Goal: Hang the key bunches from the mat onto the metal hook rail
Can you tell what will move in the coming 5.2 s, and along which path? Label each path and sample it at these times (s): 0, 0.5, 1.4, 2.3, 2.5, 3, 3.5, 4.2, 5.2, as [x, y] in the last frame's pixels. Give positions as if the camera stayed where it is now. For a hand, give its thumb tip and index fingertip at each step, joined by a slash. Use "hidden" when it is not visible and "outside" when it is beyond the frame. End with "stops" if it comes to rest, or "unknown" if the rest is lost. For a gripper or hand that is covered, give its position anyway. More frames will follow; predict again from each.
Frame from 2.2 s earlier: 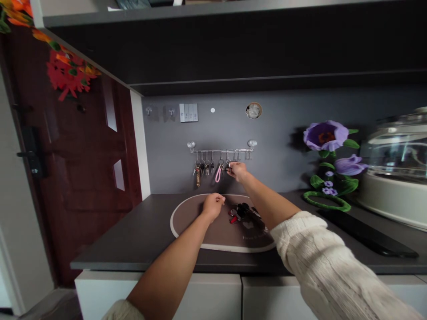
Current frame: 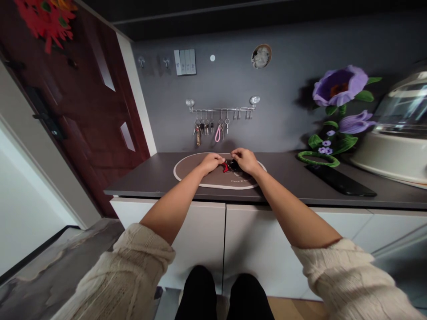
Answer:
key bunch with red tag: [226, 166] [226, 162] [227, 155] [235, 128] [237, 124] [235, 123] [235, 124] stops
left hand: [225, 160]/[225, 163] [225, 154]/[225, 156] [226, 151]/[226, 153] [228, 151]/[226, 156] [228, 152]/[226, 156] [227, 151]/[225, 156] [227, 151]/[225, 156] [227, 153]/[224, 157] [232, 159]/[231, 162]
right hand: [233, 156]/[230, 155] [229, 157]/[227, 155] [231, 150]/[231, 152] [239, 124]/[239, 125] [241, 120]/[239, 121] [237, 119]/[236, 119] [237, 120]/[236, 119] [239, 128]/[238, 127] [239, 156]/[238, 154]

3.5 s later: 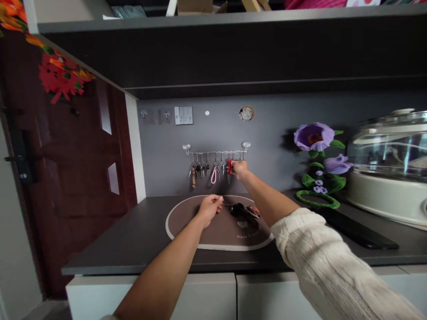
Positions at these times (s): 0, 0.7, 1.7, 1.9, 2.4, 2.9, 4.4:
left hand: [225, 197]/[223, 201] [225, 198]/[222, 202] [231, 205]/[230, 208] [233, 209]/[230, 210] [230, 209]/[230, 210] [224, 201]/[225, 203] [230, 195]/[228, 197]
right hand: [231, 162]/[230, 162] [233, 169]/[233, 169] [238, 200]/[236, 198] [238, 202]/[235, 201] [238, 203]/[234, 201] [237, 203]/[235, 202] [233, 201]/[232, 200]

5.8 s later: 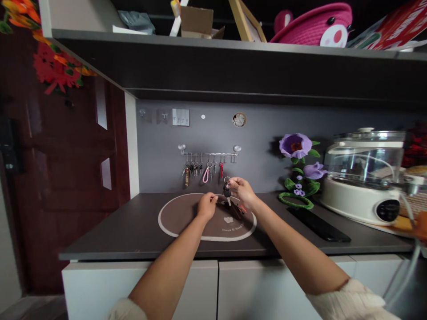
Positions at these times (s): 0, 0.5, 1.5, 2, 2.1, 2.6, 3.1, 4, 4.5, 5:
black fob keys with brown strap: [228, 194] [227, 177] stops
right hand: [229, 180]/[230, 182] [229, 164]/[230, 165] [227, 165]/[227, 165] [228, 166]/[228, 167] [227, 165]/[228, 167] [230, 173]/[229, 173] [231, 195]/[230, 194] [230, 199]/[226, 198] [228, 199]/[226, 198] [225, 196]/[224, 196]

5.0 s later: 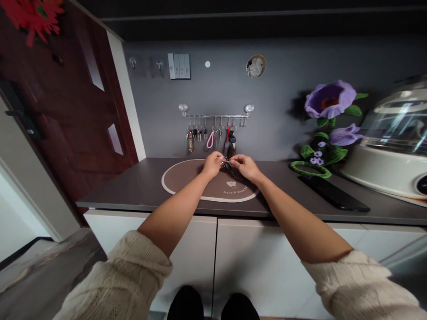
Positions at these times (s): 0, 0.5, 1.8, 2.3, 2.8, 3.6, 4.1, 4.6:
black and silver key bunch: [227, 166] [228, 166] [241, 146] [244, 132] [241, 132] stops
left hand: [222, 157]/[224, 159] [225, 157]/[225, 157] [227, 162]/[228, 166] [227, 162]/[227, 166] [227, 162]/[227, 166] [227, 164]/[228, 167] [229, 169]/[229, 169] [240, 172]/[240, 172]
right hand: [231, 161]/[230, 162] [229, 161]/[229, 162] [245, 140]/[246, 143] [246, 131]/[247, 129] [243, 131]/[243, 129] [244, 137]/[243, 136] [248, 153]/[247, 151] [249, 171]/[248, 168]

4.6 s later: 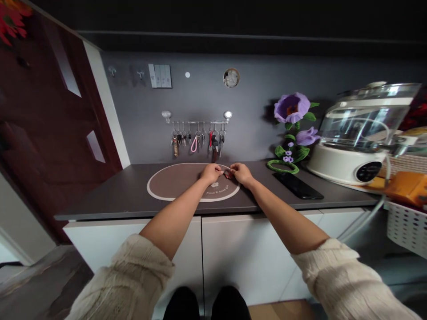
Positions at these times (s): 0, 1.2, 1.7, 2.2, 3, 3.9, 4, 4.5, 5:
key bunch with pinkish-red keys: [228, 174] [224, 172] [220, 170] [221, 168] [228, 159] [228, 135] [228, 134] [227, 137] [223, 138]
left hand: [223, 173]/[222, 172] [217, 167]/[220, 168] [217, 163]/[220, 163] [219, 161]/[220, 162] [217, 162]/[219, 165] stops
right hand: [230, 171]/[229, 169] [226, 168]/[225, 168] [222, 166]/[221, 166] [223, 164]/[223, 163] [230, 155]/[230, 155] [229, 130]/[230, 131] [229, 130]/[230, 131] [228, 134]/[228, 134] [229, 146]/[228, 145]

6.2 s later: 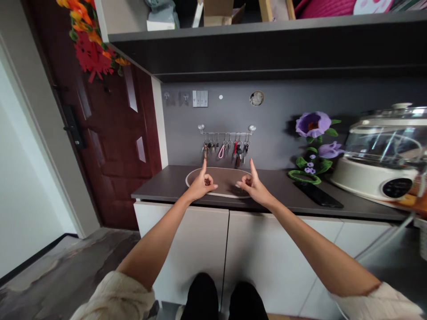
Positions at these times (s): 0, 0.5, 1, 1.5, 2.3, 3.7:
key bunch with red tag: [236, 148] [236, 148] [236, 146] [239, 144] hidden [233, 175]
black fob keys with brown strap: [239, 153] [239, 153] [239, 147] [242, 146] [239, 169] [240, 179]
key bunch with tan pendant: [205, 151] [205, 151] [208, 145] [207, 142] hidden hidden
dark-headed key bunch: [209, 147] [209, 147] [212, 146] [211, 142] [211, 162] [207, 170]
left hand: [217, 186]/[204, 161] [212, 152]/[200, 146] [222, 146]/[208, 143] [218, 142]/[208, 140] [217, 164]/[213, 161] [213, 173]/[207, 172]
right hand: [240, 183]/[252, 160] [245, 151]/[258, 146] [231, 148]/[251, 144] [239, 146]/[251, 141] [236, 165]/[237, 163] unknown

